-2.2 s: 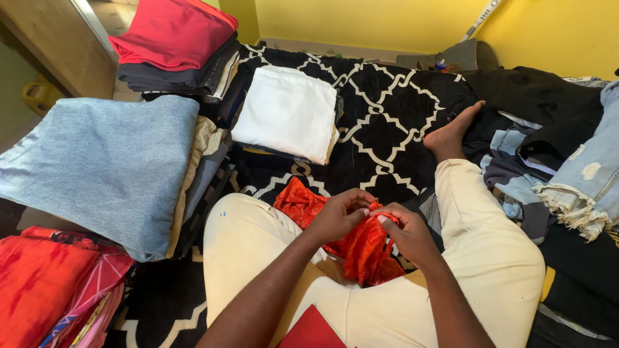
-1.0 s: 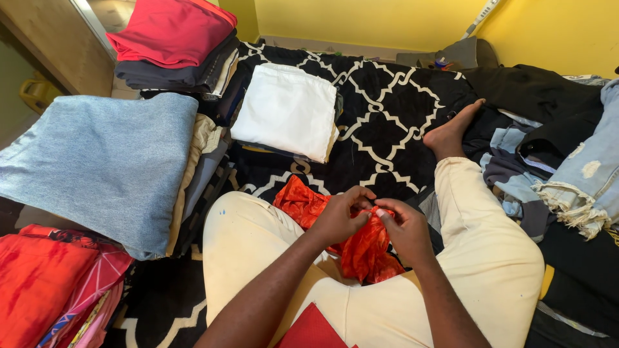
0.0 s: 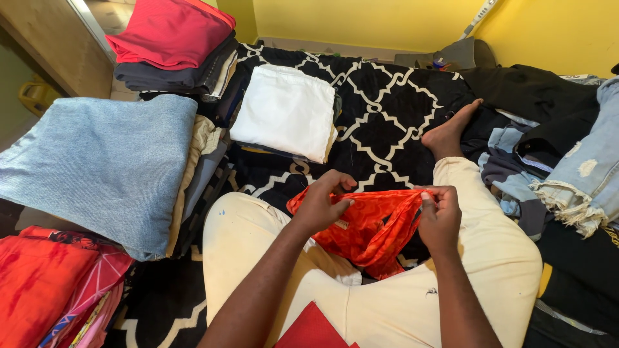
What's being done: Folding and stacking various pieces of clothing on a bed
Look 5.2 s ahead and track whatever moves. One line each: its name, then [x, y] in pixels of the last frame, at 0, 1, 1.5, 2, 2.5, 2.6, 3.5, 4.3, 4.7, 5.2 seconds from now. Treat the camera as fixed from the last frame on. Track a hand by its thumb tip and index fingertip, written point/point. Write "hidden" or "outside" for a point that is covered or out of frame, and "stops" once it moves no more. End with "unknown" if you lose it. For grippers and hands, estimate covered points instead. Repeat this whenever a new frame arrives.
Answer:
orange patterned top with straps: [371, 226] [382, 214] [391, 220] [391, 216] [393, 220] [395, 220] [398, 223] [386, 210] [385, 206] [383, 215]
left hand: [352, 202]/[353, 184] [285, 187]/[289, 175] [309, 198]/[315, 189] [313, 186]/[312, 182] [308, 195]/[308, 183] [308, 193]/[309, 189] [320, 200]/[338, 198] [292, 171]/[282, 177] [291, 164]/[307, 172] [296, 174]/[299, 172]
right hand: [425, 193]/[427, 193] [499, 196]/[504, 195] [512, 200]/[517, 200] [516, 199]/[521, 200] [522, 205]/[527, 202] [523, 202]/[527, 201] [525, 203]/[527, 202] [509, 200]/[515, 199] [500, 195]/[505, 197] [496, 197]/[502, 194]

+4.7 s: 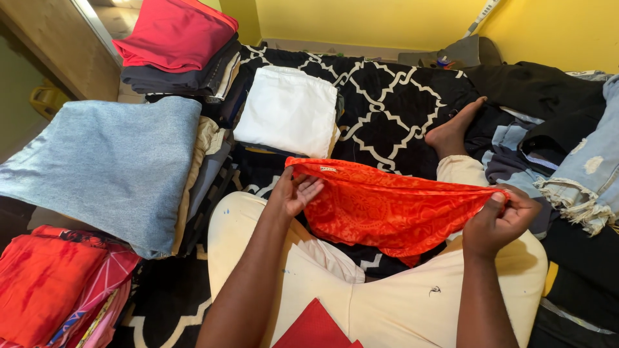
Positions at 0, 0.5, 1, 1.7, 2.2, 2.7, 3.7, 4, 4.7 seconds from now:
orange patterned top with straps: [387, 206] [385, 215] [392, 218] [390, 215] [392, 218] [392, 221] [390, 214] [393, 219] [397, 184]
left hand: [293, 165]/[309, 172] [298, 174]/[301, 173] [302, 181]/[316, 180] [295, 190]/[321, 184] [302, 194]/[327, 179] [303, 190]/[313, 197] [311, 176]/[304, 178] [313, 185]/[306, 187] [292, 122]/[276, 120]
right hand: [502, 194]/[507, 196] [498, 196]/[504, 193] [514, 195]/[519, 194] [498, 190]/[506, 191] [502, 191]/[508, 193] [511, 196]/[517, 198] [521, 197]/[529, 198] [522, 198]/[530, 200] [550, 149]/[562, 140]

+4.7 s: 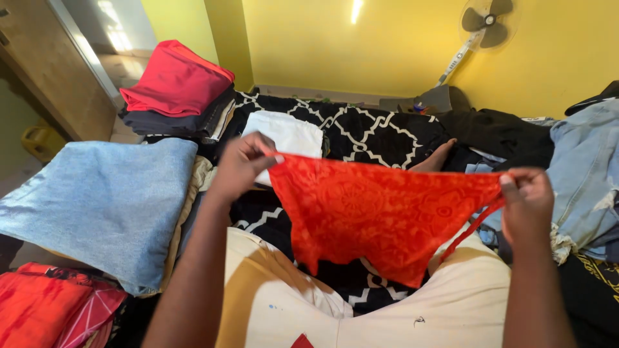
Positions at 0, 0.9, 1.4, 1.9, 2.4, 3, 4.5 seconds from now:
orange patterned top with straps: [375, 215] [372, 212] [362, 228] [334, 251] [332, 250] [357, 249] [396, 201]
left hand: [282, 160]/[268, 158] [281, 146]/[277, 149] [341, 186]/[342, 191] [353, 234]/[359, 230] [352, 234]/[358, 227] [352, 245]/[348, 221] [344, 149]/[355, 149]
right hand: [504, 183]/[512, 176] [503, 158]/[496, 151] [388, 191]/[390, 185] [362, 232]/[361, 224] [358, 233]/[357, 225] [382, 228]/[381, 220] [479, 171]/[472, 167]

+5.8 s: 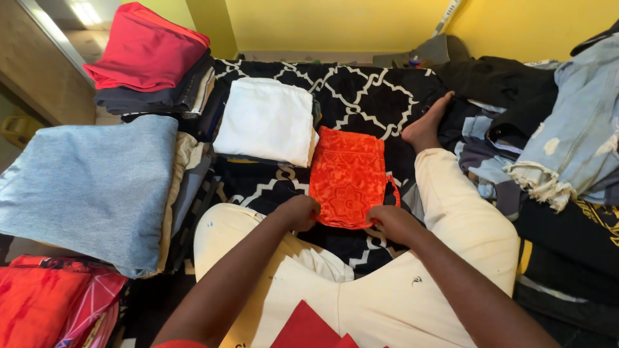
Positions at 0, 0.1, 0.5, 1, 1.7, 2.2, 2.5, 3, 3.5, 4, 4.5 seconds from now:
left hand: [315, 220]/[317, 215] [313, 222]/[316, 217] [306, 224]/[313, 223] [308, 223]/[314, 222] [302, 221]/[305, 221] [303, 223]/[305, 221] [304, 223]/[306, 220] [305, 223]/[310, 218] stops
right hand: [378, 228]/[367, 219] [382, 229]/[370, 212] [414, 223]/[411, 217] [456, 179]/[450, 175] [481, 184]/[480, 164] [477, 134]/[479, 147] [429, 105]/[429, 104] [377, 118]/[380, 112] [369, 131]/[353, 112] [408, 252]/[402, 232] [412, 195]/[405, 200]

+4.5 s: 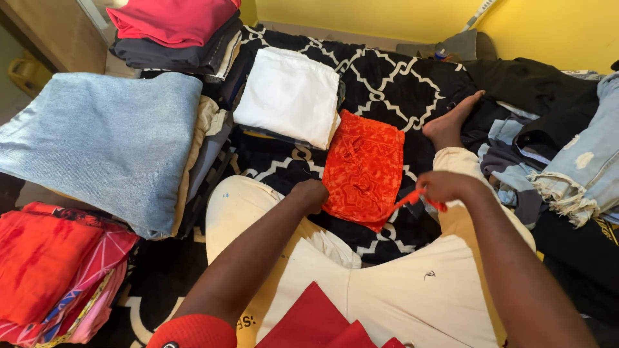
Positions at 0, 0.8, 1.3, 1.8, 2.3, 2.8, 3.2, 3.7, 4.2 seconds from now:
orange patterned top with straps: [364, 170] [363, 171] [366, 163] [365, 159] [364, 190] [367, 190] [373, 179] stops
left hand: [316, 208]/[323, 203] [317, 209]/[323, 203] [329, 195]/[328, 189] [326, 196]/[326, 192] [326, 232]/[326, 225] [336, 196]/[339, 193] [358, 158]/[348, 128] [344, 187]/[329, 170] [349, 183]/[338, 182]
right hand: [432, 193]/[423, 197] [376, 210]/[375, 193] [368, 224]/[354, 194] [381, 204]/[376, 195] [389, 244]/[379, 242] [397, 224]/[386, 216] [412, 163]/[414, 144] [394, 195]/[402, 186] [388, 192]/[407, 188]

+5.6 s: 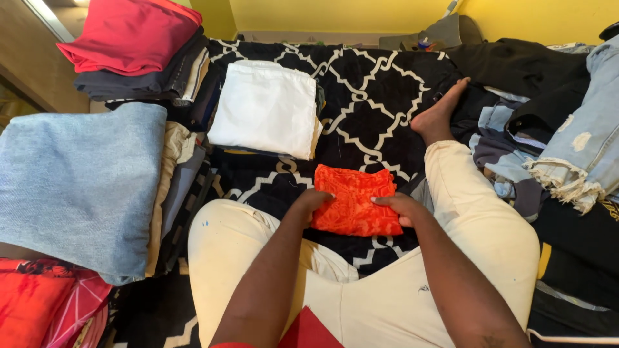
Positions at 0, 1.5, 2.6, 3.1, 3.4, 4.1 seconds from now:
orange patterned top with straps: [355, 201] [352, 191] [367, 203] [346, 193] stops
left hand: [335, 198]/[325, 193] [325, 199]/[334, 194] [352, 193]/[345, 177] [338, 186]/[349, 188] [350, 186]/[342, 176] [345, 190]/[342, 180]

